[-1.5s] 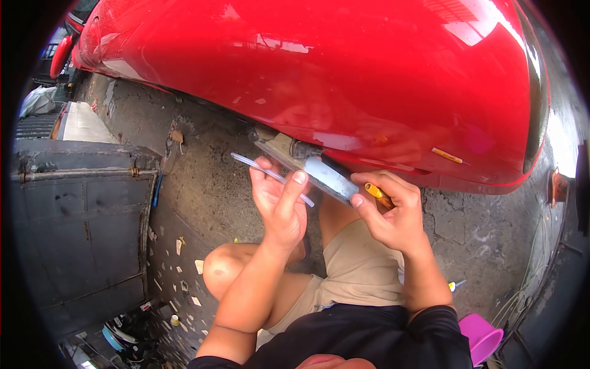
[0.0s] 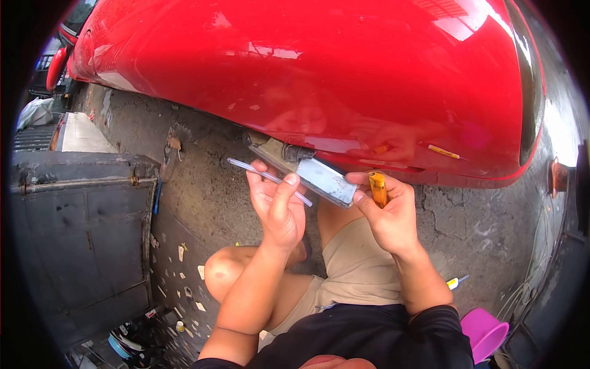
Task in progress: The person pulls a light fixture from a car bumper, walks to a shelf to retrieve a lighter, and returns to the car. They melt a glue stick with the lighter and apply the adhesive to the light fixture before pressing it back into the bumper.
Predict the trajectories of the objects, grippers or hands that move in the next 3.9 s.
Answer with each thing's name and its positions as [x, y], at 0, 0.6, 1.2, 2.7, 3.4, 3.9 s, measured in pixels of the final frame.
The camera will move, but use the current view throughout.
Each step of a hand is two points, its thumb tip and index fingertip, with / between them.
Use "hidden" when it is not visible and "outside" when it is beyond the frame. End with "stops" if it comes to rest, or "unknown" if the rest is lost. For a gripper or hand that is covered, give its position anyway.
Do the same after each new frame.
car light fixture: [304, 171] [304, 170] [302, 170] [288, 161] [286, 161] [291, 160]
yellow lighter: [378, 189] [374, 197] [373, 197] [337, 182] [325, 176] [324, 176]
left hand: [291, 175]/[268, 153] [289, 173]/[269, 156] [292, 172]/[269, 157] [307, 179]/[283, 162] [314, 176]/[285, 163] [316, 177]/[285, 162]
right hand: [357, 193]/[348, 181] [365, 195]/[354, 177] [352, 201]/[344, 181] [325, 199]/[329, 166] [311, 178]/[326, 171] [315, 178]/[328, 173]

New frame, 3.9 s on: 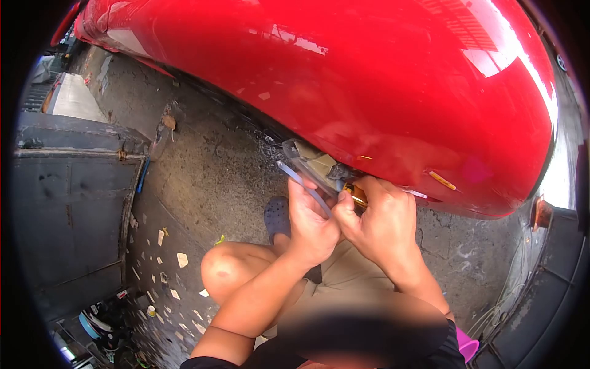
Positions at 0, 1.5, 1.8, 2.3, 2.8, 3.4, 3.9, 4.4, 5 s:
car light fixture: [325, 173] [327, 175] [329, 173] [329, 179] [334, 179] [339, 175] stops
translucent glue stick: [305, 185] [312, 190] [312, 191] [312, 192] [315, 194] [321, 197] [330, 198] stops
yellow lighter: [357, 196] [367, 211] [369, 211] [379, 218] [386, 222] [391, 219] [393, 217] [373, 210] [373, 211]
left hand: [349, 195]/[320, 175] [350, 199]/[324, 165] [350, 197]/[326, 174] [350, 196]/[326, 174] [346, 195]/[326, 176] [345, 183]/[327, 181] [341, 184]/[330, 184] [348, 187]/[333, 178] [349, 188]/[334, 178]
right hand: [349, 197]/[360, 192] [358, 217]/[350, 188] [356, 214]/[352, 188] [357, 217]/[372, 198] [359, 221]/[369, 201] [369, 207]/[386, 190] [383, 198]/[393, 184] [382, 209]/[369, 177] [384, 209]/[366, 180]

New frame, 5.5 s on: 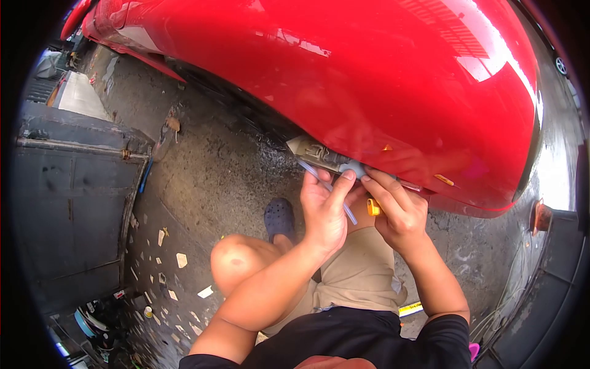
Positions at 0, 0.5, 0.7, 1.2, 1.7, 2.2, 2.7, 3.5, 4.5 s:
car light fixture: [340, 163] [342, 166] [341, 168] [339, 173] [339, 177] [337, 176] [335, 178] [332, 173] [332, 170]
translucent glue stick: [328, 187] [326, 186] [324, 186] [319, 185] [313, 187] [314, 189] [314, 189] [312, 189] [320, 186]
yellow lighter: [373, 207] [400, 208] [407, 210] [409, 206] [401, 198] [394, 193] [384, 215] [372, 219] [361, 212]
left hand: [349, 175]/[334, 165] [349, 178]/[331, 168] [348, 178]/[326, 169] [343, 181]/[326, 170] [337, 184]/[318, 177] [337, 185]/[318, 177] [338, 188]/[318, 177] [338, 188]/[318, 177] [333, 185]/[329, 174]
right hand: [380, 200]/[369, 176] [382, 201]/[396, 180] [384, 202]/[394, 182] [386, 210]/[381, 195] [382, 198]/[376, 193] [378, 198]/[371, 195] [356, 221]/[360, 197] [355, 222]/[358, 191] [362, 219]/[349, 179]

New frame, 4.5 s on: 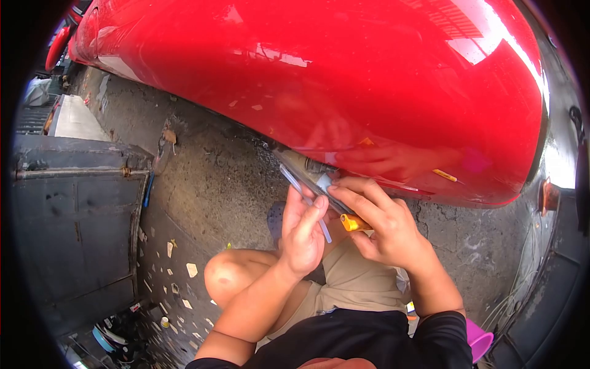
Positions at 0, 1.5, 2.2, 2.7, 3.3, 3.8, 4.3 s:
car light fixture: [318, 181] [333, 175] [336, 175] [336, 175] [336, 175] [333, 181] [337, 181]
translucent glue stick: [307, 199] [307, 199] [263, 233] [211, 242] [249, 166] [255, 160] [259, 162]
yellow lighter: [353, 222] [375, 225] [362, 269] [348, 264] [416, 226] [419, 236] [420, 232]
left hand: [320, 197]/[316, 184] [337, 185]/[317, 181] [265, 240]/[274, 228] [237, 244]/[225, 240] [290, 186]/[262, 160] [289, 170]/[267, 155] [290, 175]/[266, 157]
right hand: [356, 229]/[336, 189] [380, 214]/[365, 188] [339, 278]/[353, 245] [328, 256]/[337, 256] [388, 208]/[400, 222] [379, 222]/[402, 232] [379, 214]/[405, 229]

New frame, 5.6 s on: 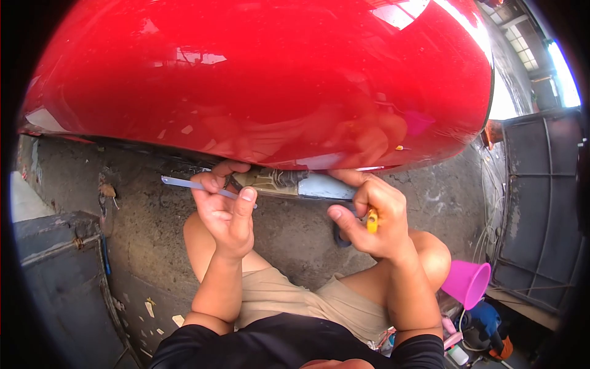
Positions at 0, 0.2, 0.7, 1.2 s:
yellow lighter: [372, 221] [356, 234] [346, 234] [335, 241]
right hand: [333, 211]/[367, 214] [334, 211]/[357, 215] [327, 210]/[345, 208] [334, 216]/[343, 213]

